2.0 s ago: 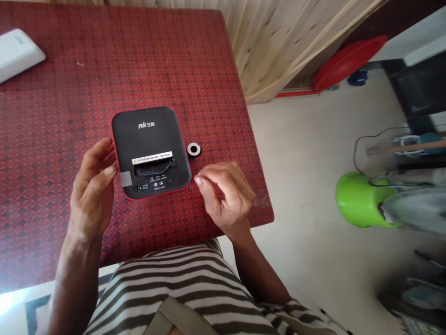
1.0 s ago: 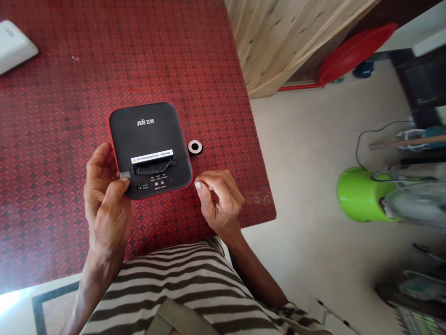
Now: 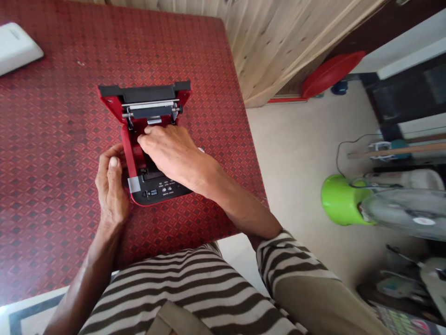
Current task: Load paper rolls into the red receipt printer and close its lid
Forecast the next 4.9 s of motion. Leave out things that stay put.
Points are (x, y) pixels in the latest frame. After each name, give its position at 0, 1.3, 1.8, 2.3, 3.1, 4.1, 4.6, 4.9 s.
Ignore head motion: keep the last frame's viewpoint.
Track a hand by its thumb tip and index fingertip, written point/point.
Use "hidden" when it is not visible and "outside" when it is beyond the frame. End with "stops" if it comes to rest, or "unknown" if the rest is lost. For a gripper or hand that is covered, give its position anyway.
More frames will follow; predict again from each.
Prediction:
red receipt printer with black lid: (152, 149) (155, 149) (156, 148) (157, 151) (154, 148) (160, 151) (160, 159) (160, 159)
black paper roll with white ends: hidden (203, 118) (194, 127) stops
black paper roll with white ends: (199, 156) (199, 156) (199, 156) (223, 149) hidden (161, 154) hidden hidden
left hand: (112, 160)/(126, 147) (111, 159)/(127, 147) (113, 158)/(133, 149) (111, 158)/(131, 149) (106, 160)/(130, 150) (68, 74)/(127, 86) (143, 165)/(122, 130) (144, 165)/(132, 134)

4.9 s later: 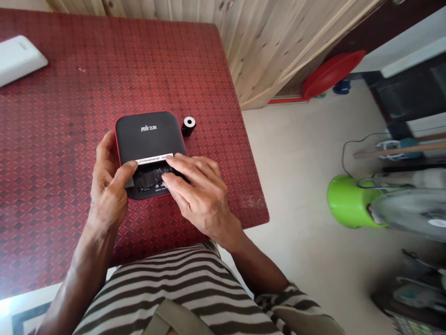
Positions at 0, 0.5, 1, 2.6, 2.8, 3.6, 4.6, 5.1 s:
black paper roll with white ends: (188, 126) (188, 126) (188, 126) (188, 126) (188, 126) (188, 126) (218, 119) (147, 149)
black paper roll with white ends: hidden hidden hidden hidden (147, 152) (197, 162) (196, 158) (196, 158)
left hand: (137, 160)/(125, 131) (124, 163)/(122, 141) (133, 181)/(126, 156) (103, 146)/(121, 141) (109, 148)/(124, 143) (104, 148)/(126, 145) (102, 147)/(124, 144) (97, 147)/(123, 143)
right hand: (172, 182)/(163, 181) (181, 186)/(173, 179) (180, 196)/(179, 198) unknown

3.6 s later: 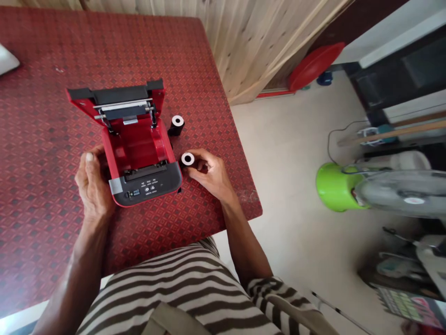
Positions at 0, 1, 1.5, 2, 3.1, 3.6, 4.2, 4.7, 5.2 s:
red receipt printer with black lid: (136, 149) (139, 149) (138, 149) (139, 147) (139, 154) stops
black paper roll with white ends: (176, 126) (199, 119) (132, 153) (132, 154) hidden hidden hidden hidden hidden
left hand: (87, 155)/(112, 150) (84, 154)/(110, 148) (78, 155)/(108, 148) (78, 154)/(107, 148) (121, 151)/(97, 120) (126, 159)/(106, 123) (123, 159)/(104, 125) (122, 187)/(107, 152) (120, 187)/(108, 152)
right hand: (187, 169)/(184, 157) (195, 133)/(187, 115) (136, 151)/(136, 157) (140, 149)/(137, 155) (154, 180)/(149, 180) (156, 182)/(148, 182) (159, 184)/(147, 182) (176, 184)/(179, 172) (176, 186)/(180, 165)

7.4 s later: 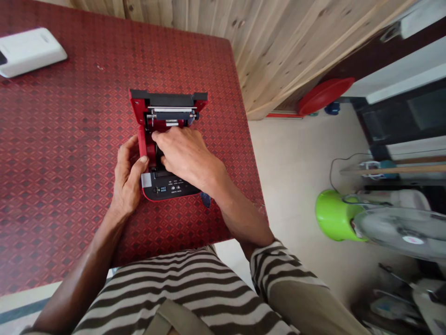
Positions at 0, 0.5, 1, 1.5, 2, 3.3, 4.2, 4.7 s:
black paper roll with white ends: hidden (179, 150) (205, 122) (199, 128) stops
black paper roll with white ends: (214, 165) (214, 165) (214, 165) (214, 165) (219, 164) (164, 154) (172, 151) (176, 154)
left hand: (145, 158)/(144, 137) (145, 158)/(144, 138) (146, 157)/(144, 136) (147, 157)/(145, 136) (148, 157)/(146, 137) (148, 159)/(145, 138) (142, 154)/(134, 134) (134, 88)/(144, 97)

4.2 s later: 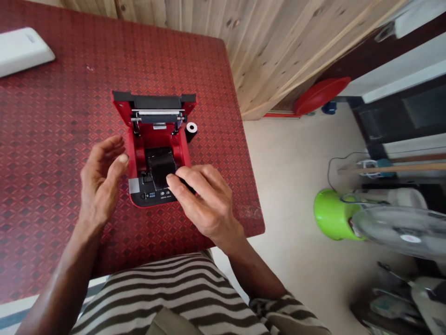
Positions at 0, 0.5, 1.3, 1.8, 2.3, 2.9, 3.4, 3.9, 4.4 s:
red receipt printer with black lid: (158, 151) (161, 152) (160, 160) (161, 159) (160, 160) (160, 160) (158, 151) stops
left hand: (129, 159)/(122, 137) (114, 90)/(130, 99) (150, 167)/(128, 128) (151, 166)/(137, 133) (134, 185)/(125, 154) (139, 185)/(132, 155) (141, 185)/(132, 157) (114, 161)/(118, 151) (121, 162)/(129, 154)
right hand: (176, 183)/(168, 181) (176, 190)/(169, 187) (171, 193)/(168, 191) (171, 189)/(170, 188) (187, 198)/(192, 185) (200, 200)/(197, 195) (200, 195)/(197, 194) unknown

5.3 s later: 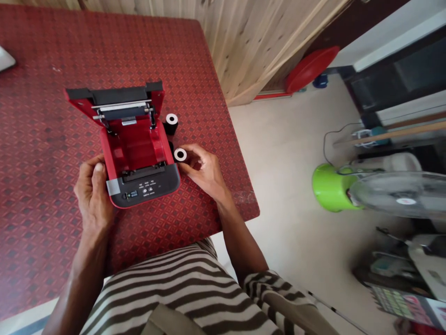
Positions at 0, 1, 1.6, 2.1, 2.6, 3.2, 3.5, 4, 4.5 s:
black paper roll with white ends: (171, 124) (208, 123) (132, 153) (135, 156) (135, 156) (137, 158) hidden hidden hidden
right hand: (177, 165)/(176, 153) (194, 148)/(181, 118) (136, 151)/(136, 156) (136, 150)/(135, 155) (147, 183)/(143, 179) (152, 185)/(144, 183) (153, 186)/(146, 184) (154, 183)/(145, 180) (156, 199)/(149, 190)

